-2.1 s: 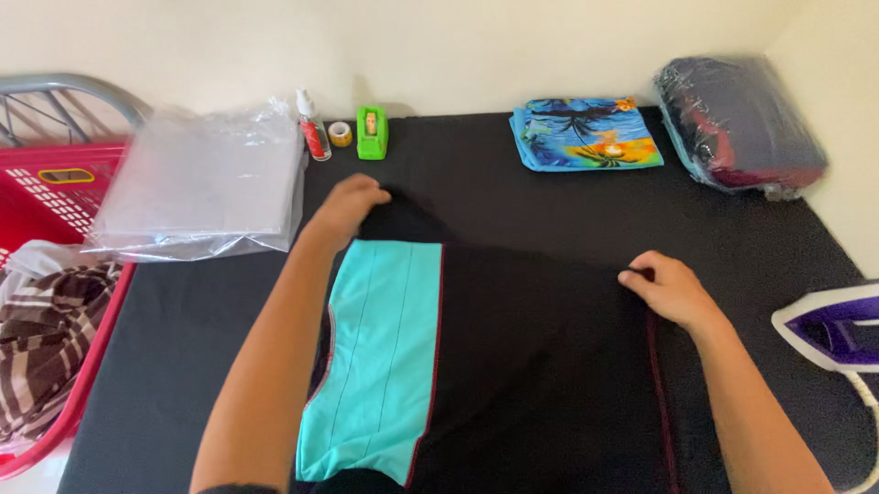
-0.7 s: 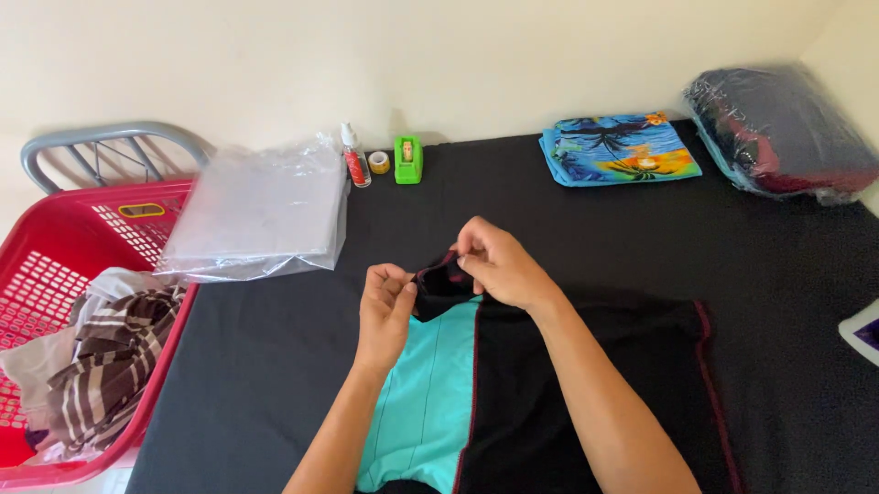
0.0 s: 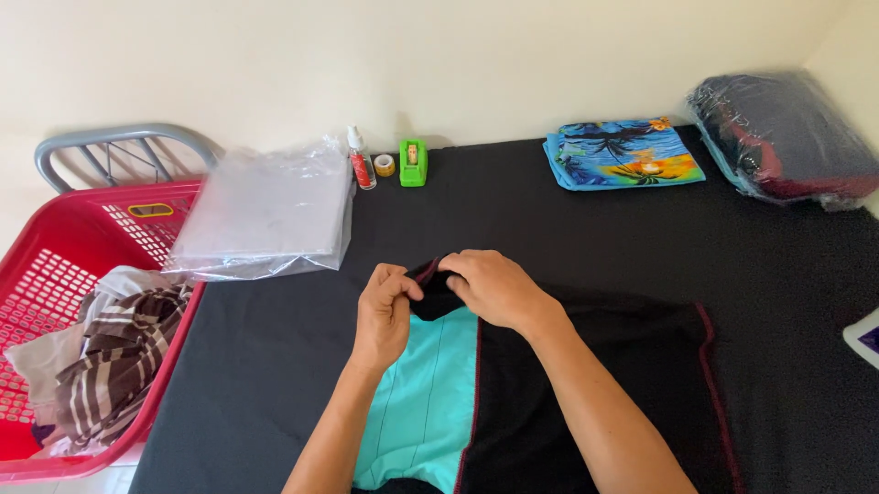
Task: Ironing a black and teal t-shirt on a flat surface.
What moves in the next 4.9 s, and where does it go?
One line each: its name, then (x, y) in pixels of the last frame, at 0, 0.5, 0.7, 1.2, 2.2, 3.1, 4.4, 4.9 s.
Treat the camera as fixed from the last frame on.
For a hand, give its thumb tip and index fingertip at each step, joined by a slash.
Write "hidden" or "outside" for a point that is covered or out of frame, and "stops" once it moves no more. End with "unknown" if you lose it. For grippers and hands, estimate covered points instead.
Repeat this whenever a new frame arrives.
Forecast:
black and teal t-shirt: (522, 409) (521, 413) (522, 412) (523, 410) (514, 367) (495, 402) (496, 448) (525, 383)
left hand: (402, 292)/(417, 294) (402, 294)/(414, 276) (405, 303)/(413, 291) (426, 298)/(398, 295) (428, 200)/(427, 182) (394, 192)/(393, 195) (240, 142)/(234, 110) (415, 209)/(412, 212)
right hand: (447, 288)/(443, 273) (472, 284)/(465, 274) (479, 284)/(474, 272) (467, 295)/(486, 282) (474, 167)/(476, 158) (666, 306)/(665, 292) outside (657, 265)/(674, 263)

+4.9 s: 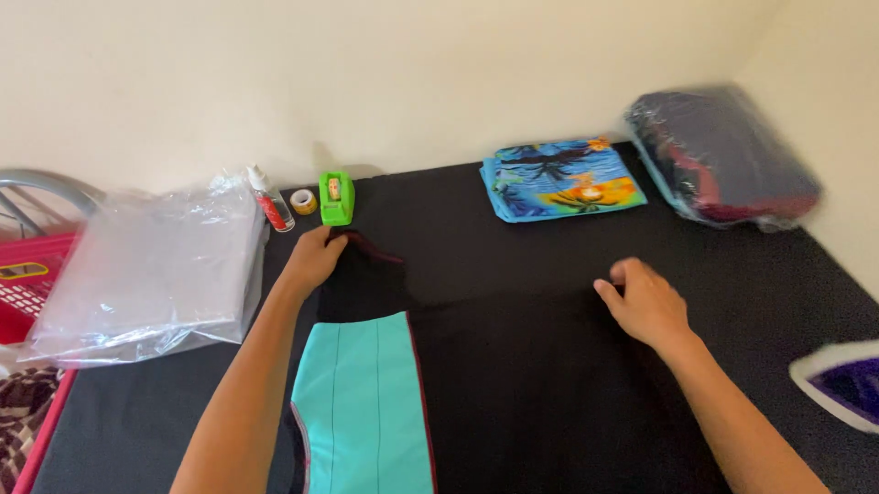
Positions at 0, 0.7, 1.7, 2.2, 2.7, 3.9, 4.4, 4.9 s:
black and teal t-shirt: (474, 419) (466, 371) (475, 426) (477, 422) (469, 428) (464, 473) outside (475, 447)
left hand: (345, 240)/(343, 242) (352, 215)/(336, 212) outside outside outside outside (375, 462)/(333, 396) (394, 350)/(353, 307)
right hand: (595, 283)/(611, 279) (396, 208)/(402, 203) (653, 400)/(677, 359) outside outside outside (592, 377)/(603, 341) (568, 329)/(589, 285)

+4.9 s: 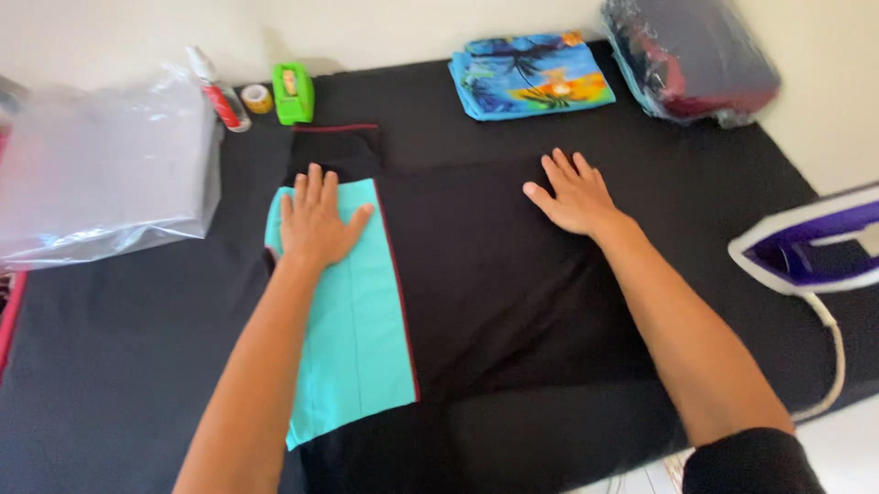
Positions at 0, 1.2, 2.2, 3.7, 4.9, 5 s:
purple and white iron: (820, 247) hidden (298, 193) (277, 212) (554, 192) (575, 175)
left hand: (368, 209)/(327, 171) (346, 333)/(310, 273) (322, 288)/(269, 244) (316, 278)/(237, 243) (312, 288)/(287, 243) (312, 287)/(286, 242)

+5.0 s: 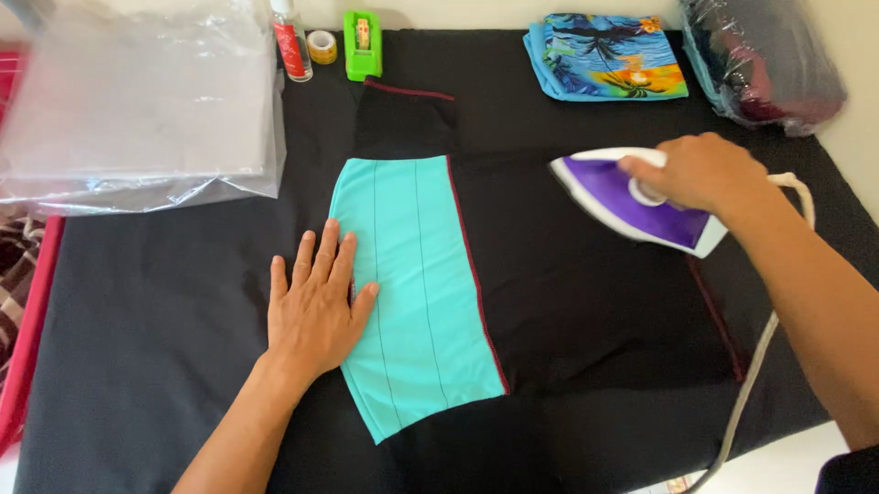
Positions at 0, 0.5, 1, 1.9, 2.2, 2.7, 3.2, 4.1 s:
purple and white iron: (643, 200) (618, 169) (429, 104) (455, 95) (450, 96) (438, 111) (441, 112) (445, 137)
right hand: (622, 178)/(665, 187) (602, 138)/(641, 148) (392, 92)/(441, 91) (421, 65)/(476, 78) (413, 66)/(468, 75) (405, 87)/(451, 85) (405, 88)/(454, 95) (411, 118)/(461, 115)

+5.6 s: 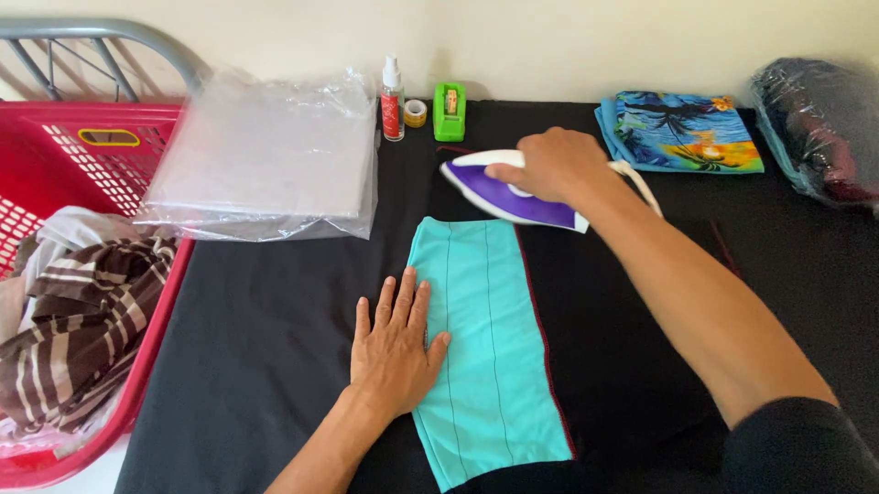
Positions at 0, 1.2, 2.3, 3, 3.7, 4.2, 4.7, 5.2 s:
purple and white iron: (519, 191) (615, 248) (601, 248) (701, 265) (735, 256) (683, 242) (610, 220) (602, 217)
right hand: (489, 178)/(536, 180) (587, 223)/(633, 235) (574, 217)/(620, 232) (673, 227)/(718, 251) (715, 225)/(753, 240) (665, 215)/(701, 220) (587, 196)/(626, 200) (581, 194)/(625, 203)

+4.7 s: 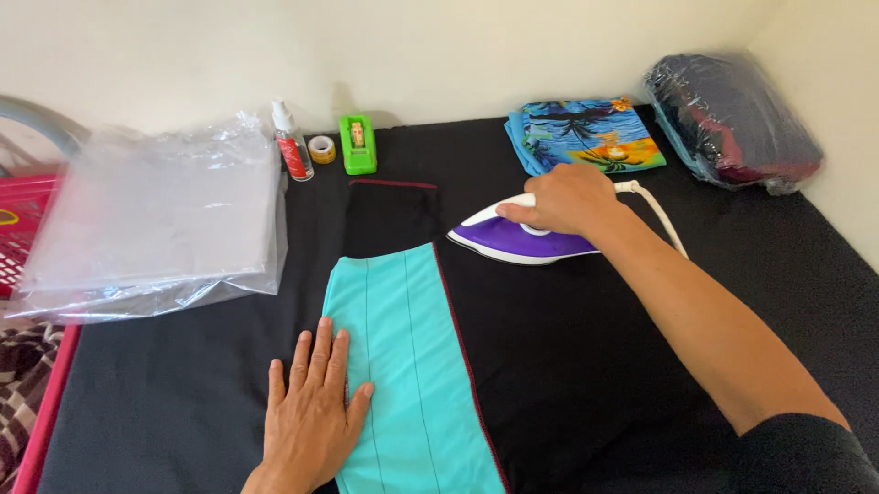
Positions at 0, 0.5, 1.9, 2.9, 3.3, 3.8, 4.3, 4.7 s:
purple and white iron: (529, 233) (519, 233) (409, 297) (411, 357) (412, 338) (413, 332) (426, 353) (428, 360)
left hand: (367, 385)/(341, 329) (369, 383)/(341, 331) (389, 382)/(292, 328) (307, 330)/(248, 310) stops
right hand: (501, 214)/(542, 210) (493, 214)/(539, 215) (371, 301)/(428, 276) (375, 351)/(432, 319) (373, 327)/(431, 302) (374, 325)/(427, 297) (395, 361)/(454, 328) (394, 361)/(450, 326)

